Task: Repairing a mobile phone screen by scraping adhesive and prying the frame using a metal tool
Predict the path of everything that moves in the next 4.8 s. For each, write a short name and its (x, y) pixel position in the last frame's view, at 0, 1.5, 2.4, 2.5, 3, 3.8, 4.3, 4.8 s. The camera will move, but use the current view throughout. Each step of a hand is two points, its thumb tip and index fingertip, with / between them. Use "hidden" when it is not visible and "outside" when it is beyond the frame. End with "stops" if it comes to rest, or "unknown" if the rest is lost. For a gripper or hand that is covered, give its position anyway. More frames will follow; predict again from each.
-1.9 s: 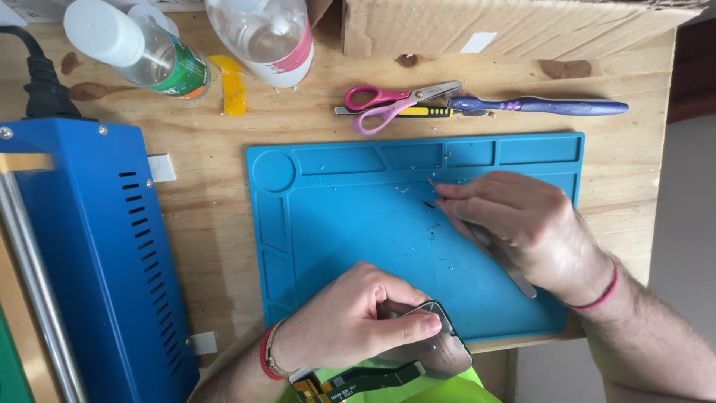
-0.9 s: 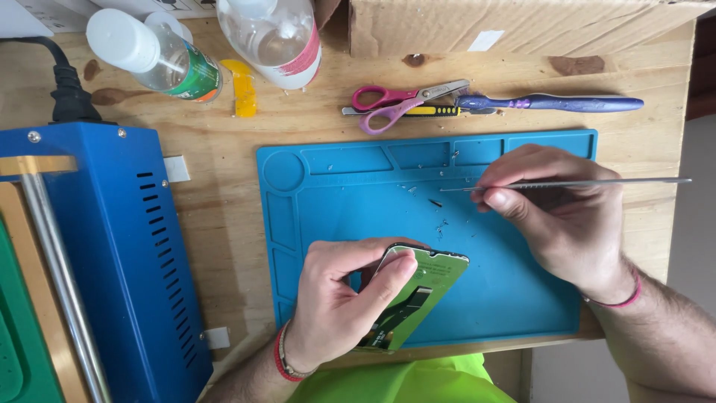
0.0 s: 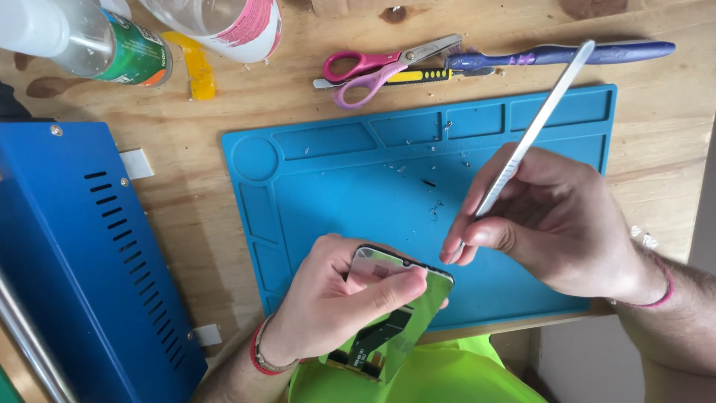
metal scalpel tool: (525, 147) (482, 183) (472, 184) (478, 174) (481, 184) (461, 193) (449, 200) (449, 193)
left hand: (423, 283)/(442, 297) (433, 304)/(428, 321) (431, 291)/(416, 317) (431, 291)/(430, 311) (434, 293)/(394, 326) (438, 302)/(417, 329) (440, 303)/(414, 330) (435, 296)/(424, 322)
right hand: (470, 237)/(470, 211) (448, 266)/(449, 257) (449, 264)/(449, 253) (450, 255)/(448, 237) (443, 261)/(450, 257) (446, 268)/(449, 264) (450, 268)/(447, 271) (437, 266)/(445, 263)

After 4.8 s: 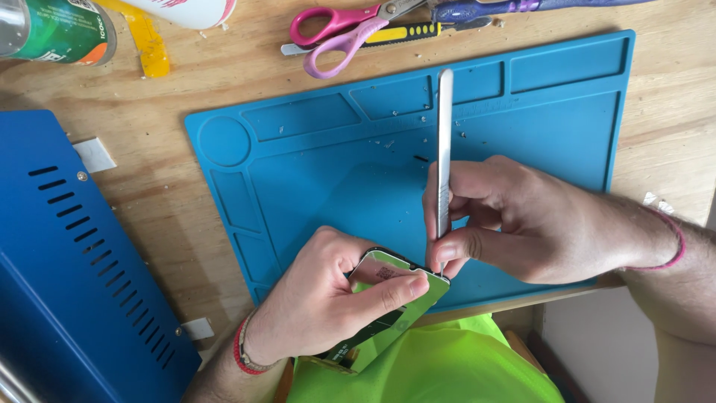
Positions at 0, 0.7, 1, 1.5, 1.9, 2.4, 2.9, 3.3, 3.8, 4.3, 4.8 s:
phone screen panel with flex cable: (380, 315) (380, 313) (378, 311) (372, 309) (373, 310) (373, 311) (376, 277) (386, 246) (388, 277) (376, 282) (376, 288)
metal scalpel tool: (444, 170) (448, 164) (449, 161) (451, 154) (443, 157) (432, 167) (506, 75) outside (550, 52) (512, 80) (476, 95)
left hand: (432, 285)/(422, 312) (428, 286)/(415, 312) (428, 285)/(420, 306) (424, 277)/(395, 311) (424, 276)/(430, 293) (429, 272)/(409, 307) (398, 209)/(416, 210) (401, 146)/(335, 209) (438, 205)/(442, 199) (435, 216)/(419, 235) (436, 224)/(414, 238)
right hand: (432, 252)/(441, 248) (429, 247)/(435, 239) (434, 245)/(438, 240) (431, 239)/(435, 230) (431, 238)/(440, 229) (436, 241)/(442, 245) (455, 166)/(463, 152) (542, 55)/(550, 51) (487, 138)/(490, 107) (456, 172)/(465, 149) (448, 188)/(458, 171)

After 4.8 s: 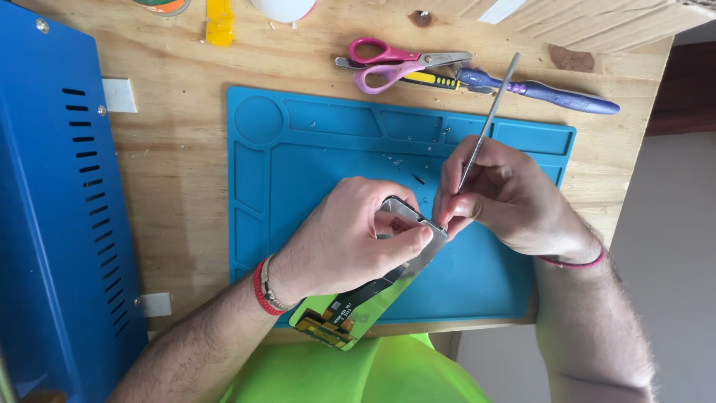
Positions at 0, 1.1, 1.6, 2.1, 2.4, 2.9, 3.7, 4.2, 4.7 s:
phone screen panel with flex cable: (369, 280) (369, 278) (367, 280) (368, 278) (368, 279) (384, 264) (387, 251) (394, 266) (382, 291)
metal scalpel tool: (482, 139) (498, 136) (496, 137) (497, 137) (493, 135) (537, 120) (581, 170) (617, 315) (557, 312)
left hand: (432, 231)/(410, 242) (429, 227)/(404, 245) (432, 231)/(415, 238) (428, 229)/(403, 243) (428, 228)/(410, 246) (434, 209)/(400, 229) (431, 195)/(414, 200) (446, 244)/(432, 251) (450, 278)/(444, 266)
right hand: (447, 204)/(455, 193) (452, 202)/(461, 191) (449, 202)/(460, 200) (451, 203)/(460, 197) (446, 202)/(455, 196) (477, 180)/(486, 169) (499, 192)/(501, 183) (517, 291)/(524, 271) (473, 299)/(488, 295)

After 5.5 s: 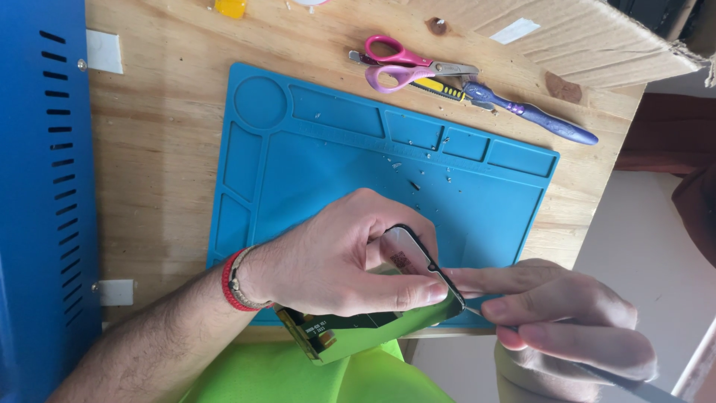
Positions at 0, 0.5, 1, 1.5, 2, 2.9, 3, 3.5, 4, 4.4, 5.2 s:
phone screen panel with flex cable: (374, 302) (370, 302) (367, 302) (366, 298) (369, 297) (371, 297) (371, 297) (371, 301) (371, 302) (391, 285) (387, 274)
metal scalpel tool: (582, 365) (576, 360) (546, 352) (533, 333) (532, 335) (513, 342) (510, 339) (593, 301) (606, 191) (587, 188) (593, 182)
left hand: (446, 292)/(420, 299) (446, 295)/(417, 302) (441, 284)/(413, 292) (439, 272)/(419, 280) (441, 271)/(419, 277) (443, 270)/(415, 270) (444, 266)/(416, 267) (446, 290)/(419, 300) (448, 288)/(420, 297) (449, 264)/(468, 217) (448, 250)/(438, 251)
right hand: (509, 337)/(534, 334) (511, 341)/(533, 333) (491, 338)/(511, 325) (468, 325)/(497, 325) (461, 326)/(491, 327) (482, 320)/(479, 307) (459, 310)/(483, 315) (513, 260)/(516, 256) (519, 191)/(520, 187) (502, 180)/(503, 176) (515, 215)/(516, 203)

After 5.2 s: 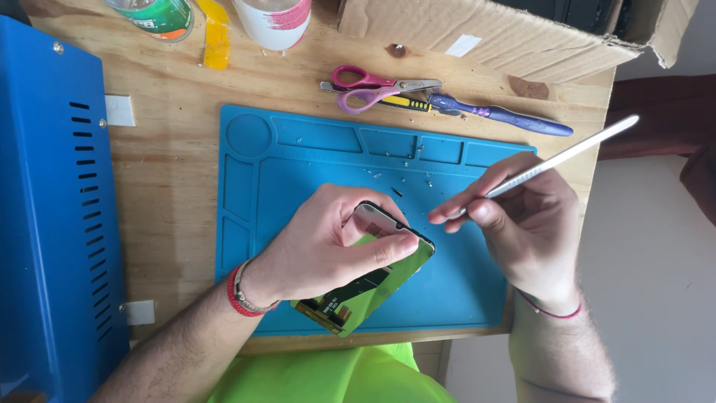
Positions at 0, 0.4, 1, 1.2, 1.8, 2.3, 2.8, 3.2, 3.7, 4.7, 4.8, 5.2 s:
phone screen panel with flex cable: (367, 272) (355, 276) (353, 274) (353, 275) (354, 279) (352, 281) (353, 286) (354, 255) (380, 259) (362, 227) (357, 229) (336, 213)
metal scalpel tool: (539, 169) (533, 189) (527, 188) (524, 191) (504, 181) (502, 184) (469, 187) (421, 227) (497, 164) (496, 191) (498, 193) (496, 184)
left hand: (418, 244)/(413, 248) (413, 246)/(404, 250) (413, 244)/(396, 250) (412, 247)/(396, 250) (412, 253)/(403, 253) (409, 256)/(397, 264) (412, 264)/(399, 271) (393, 217)/(370, 228) (412, 225)/(393, 200) (411, 259)/(407, 145) (406, 259)/(410, 151) (396, 238)/(390, 145)
right hand: (474, 206)/(480, 196) (458, 232)/(462, 223) (451, 228)/(456, 223) (450, 228)/(452, 228) (442, 232)/(446, 234) (439, 235)/(444, 235) (425, 249)/(428, 252) (406, 282)/(410, 284) (448, 221)/(441, 211) (445, 234)/(446, 223) (449, 235)/(453, 225) (432, 218)/(433, 214)

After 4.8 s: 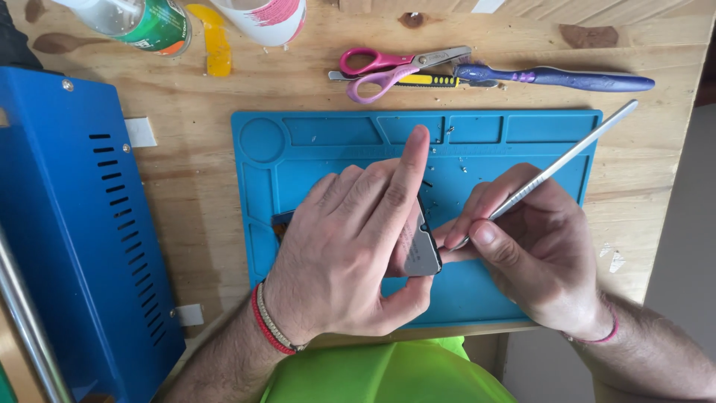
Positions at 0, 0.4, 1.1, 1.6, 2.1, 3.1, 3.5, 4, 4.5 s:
phone screen panel with flex cable: (369, 233) (350, 213) (346, 216) (347, 217) (346, 217) (348, 218) (352, 217) (370, 235) (394, 260)
metal scalpel tool: (541, 177) (538, 165) (520, 156) (505, 150) (496, 152) (486, 155) (592, 118) (564, 134) (524, 210)
left hand: (430, 261)/(421, 139) (421, 234)/(400, 133) (435, 233)/(407, 140) (402, 242)/(408, 141) (396, 229)/(402, 137) (406, 234)/(398, 134) (415, 222)/(393, 134) (383, 204)/(383, 178) (412, 214)/(411, 204)
right hand: (481, 231)/(485, 218) (460, 211)/(461, 205) (448, 213)/(460, 206) (441, 211)/(449, 209) (440, 219)/(446, 213) (436, 234)/(441, 220) (516, 165)/(527, 156) (504, 208)/(518, 196) (450, 221)/(459, 223)

